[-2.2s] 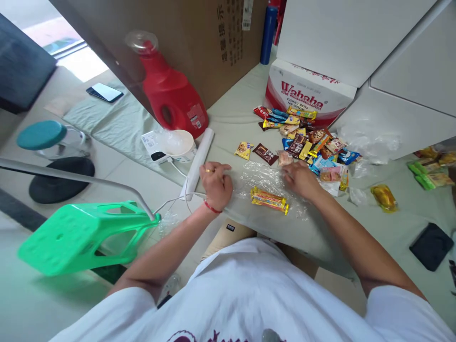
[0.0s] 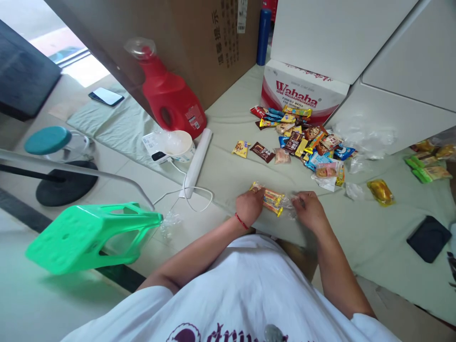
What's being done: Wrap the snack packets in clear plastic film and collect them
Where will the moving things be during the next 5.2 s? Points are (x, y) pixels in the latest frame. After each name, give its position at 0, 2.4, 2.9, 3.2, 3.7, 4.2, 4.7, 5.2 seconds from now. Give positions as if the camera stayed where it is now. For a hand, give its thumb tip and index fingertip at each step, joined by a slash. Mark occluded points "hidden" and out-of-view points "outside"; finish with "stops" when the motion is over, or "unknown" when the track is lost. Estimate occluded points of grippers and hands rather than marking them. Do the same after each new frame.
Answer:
yellow-orange snack bars: (270, 199) (432, 166) stops
clear plastic film sheet: (276, 200) (432, 166) stops
clear plastic film sheet: (357, 166) (357, 167) (278, 197) (278, 186) (278, 187) (280, 195) (281, 189) (286, 192)
left hand: (262, 195)/(263, 193) (261, 191)/(266, 188) (277, 186)/(276, 184) (261, 181)/(257, 183) (266, 184)/(264, 180) (275, 194)/(272, 195) (266, 182)/(264, 188) (263, 177)/(261, 186)
right hand: (293, 199)/(292, 201) (372, 158)/(371, 163) (287, 195)/(281, 193) (303, 199)/(298, 196) (288, 201)/(285, 198) (296, 196)/(294, 196) (293, 199)/(294, 199) (308, 183)/(312, 172)

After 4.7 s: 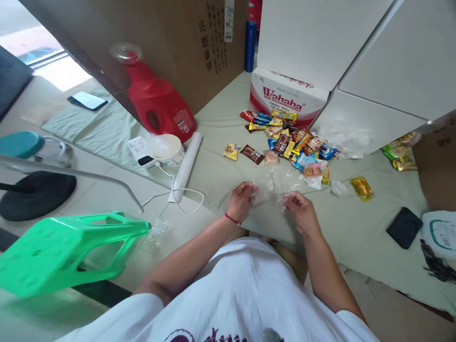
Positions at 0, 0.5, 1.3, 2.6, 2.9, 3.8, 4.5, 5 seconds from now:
clear plastic film sheet: (271, 189) (275, 190) (263, 189) (290, 211) (284, 202) (272, 206) stops
pink snack packet: (313, 170) (313, 170) (313, 170) (313, 170) (313, 170) (336, 164) (272, 197) (265, 196)
left hand: (255, 183)/(254, 190) (252, 179)/(251, 187) (243, 177)/(241, 184) (270, 205)/(277, 204) (262, 181)/(267, 177) (259, 194)/(258, 180) (252, 191)/(253, 178) (251, 191)/(251, 178)
right hand: (282, 199)/(282, 199) (295, 183)/(298, 172) (274, 172)/(273, 174) (251, 223)/(243, 218) (247, 236)/(244, 235) (340, 166)/(332, 163) (277, 203)/(271, 192) (273, 195)/(270, 188)

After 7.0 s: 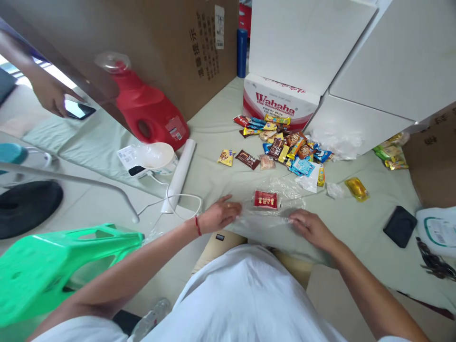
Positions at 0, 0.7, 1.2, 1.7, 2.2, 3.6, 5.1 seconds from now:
clear plastic film sheet: (266, 211) (269, 189) (269, 191) (272, 192) (256, 193) (276, 202) hidden
red snack packet: (266, 199) (266, 199) (267, 200) (266, 196) (256, 197) (269, 200) hidden
left hand: (236, 215)/(244, 216) (242, 181)/(243, 182) (249, 198)/(255, 193) (253, 189)/(258, 186) (246, 187)/(244, 181) (271, 200)/(263, 197) (233, 207)/(237, 204)
right hand: (291, 220)/(288, 224) (282, 179)/(270, 175) (256, 169)/(255, 173) (265, 175)/(264, 177) (262, 205)/(254, 199) (294, 203)/(293, 204) unknown

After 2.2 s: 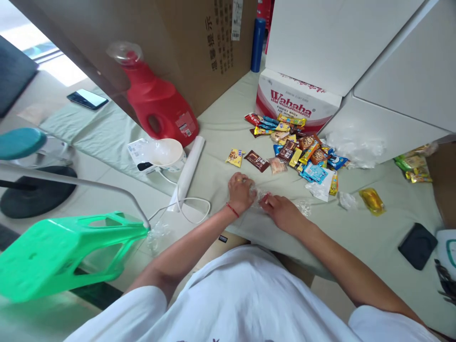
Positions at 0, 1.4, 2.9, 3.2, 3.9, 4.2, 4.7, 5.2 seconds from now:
clear plastic film sheet: (264, 198) (282, 207) hidden (422, 179) stops
clear plastic film sheet: (348, 200) (348, 200) (348, 200) (348, 200) (278, 210) (283, 209) (281, 205) (295, 209)
red snack packet: (262, 200) (275, 205) hidden (422, 180) stops
left hand: (253, 190)/(252, 184) (279, 206)/(271, 202) (239, 210)/(243, 208) (240, 211)/(245, 208) (281, 213)/(277, 212) (273, 208)/(267, 211) (280, 204)/(272, 207) (274, 203)/(268, 206)
right hand: (269, 211)/(261, 204) (303, 212)/(302, 213) unknown

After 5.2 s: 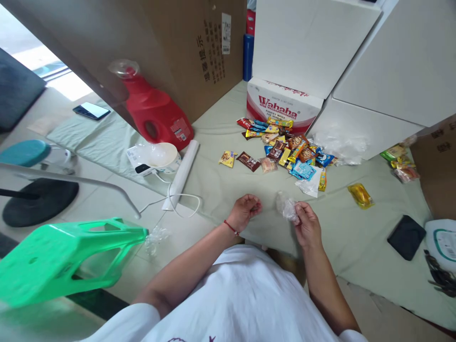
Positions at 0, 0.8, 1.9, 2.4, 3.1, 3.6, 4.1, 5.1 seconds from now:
clear plastic film sheet: (286, 206) (279, 198) (274, 204) (266, 206) (272, 209) (272, 212) (274, 202) (275, 220)
left hand: (261, 198)/(257, 202) (261, 199)/(257, 199) (247, 187)/(250, 197) (253, 187)/(256, 200) (258, 194)/(249, 186) (270, 183)/(265, 188) (255, 160)/(255, 161) (262, 191)/(263, 179)
right hand: (296, 206)/(294, 207) (311, 212)/(310, 214) (303, 205)/(302, 207) (286, 205)/(288, 202) (295, 194)/(298, 197) (281, 230)/(274, 216) (262, 257)/(258, 236) (315, 161)/(307, 155)

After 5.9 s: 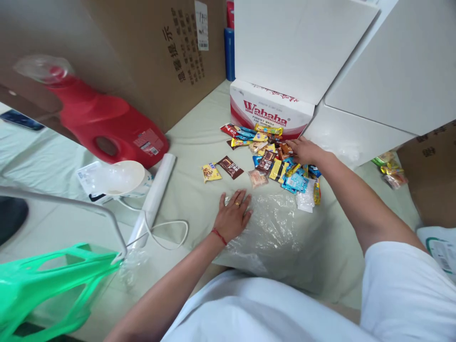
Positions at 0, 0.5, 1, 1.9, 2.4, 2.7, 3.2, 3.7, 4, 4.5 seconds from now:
clear plastic film sheet: (267, 233) (267, 233) (267, 233) (267, 233) (267, 233) (266, 242) (264, 236) (260, 214) (260, 211) (253, 212)
brown-orange snack packets: (286, 149) (281, 148) (282, 208) (266, 219) (259, 220) (261, 223) (261, 221) (261, 221) (261, 221) (257, 217)
left hand: (250, 211)/(253, 197) (250, 211)/(252, 198) (250, 212)/(252, 198) (250, 211)/(253, 197) (248, 209)/(252, 197) (239, 227)/(245, 219) (246, 254)/(245, 251) (230, 216)/(230, 222) (233, 213)/(228, 204) (234, 218)/(231, 222)
right hand: (291, 159)/(284, 141) (286, 159)/(280, 144) (282, 210)/(274, 198) (268, 231)/(261, 212) (262, 235)/(255, 215) (276, 245)/(269, 226) (291, 283)/(285, 267) (291, 216)/(288, 216) (267, 198)/(267, 193) (256, 205)/(256, 206)

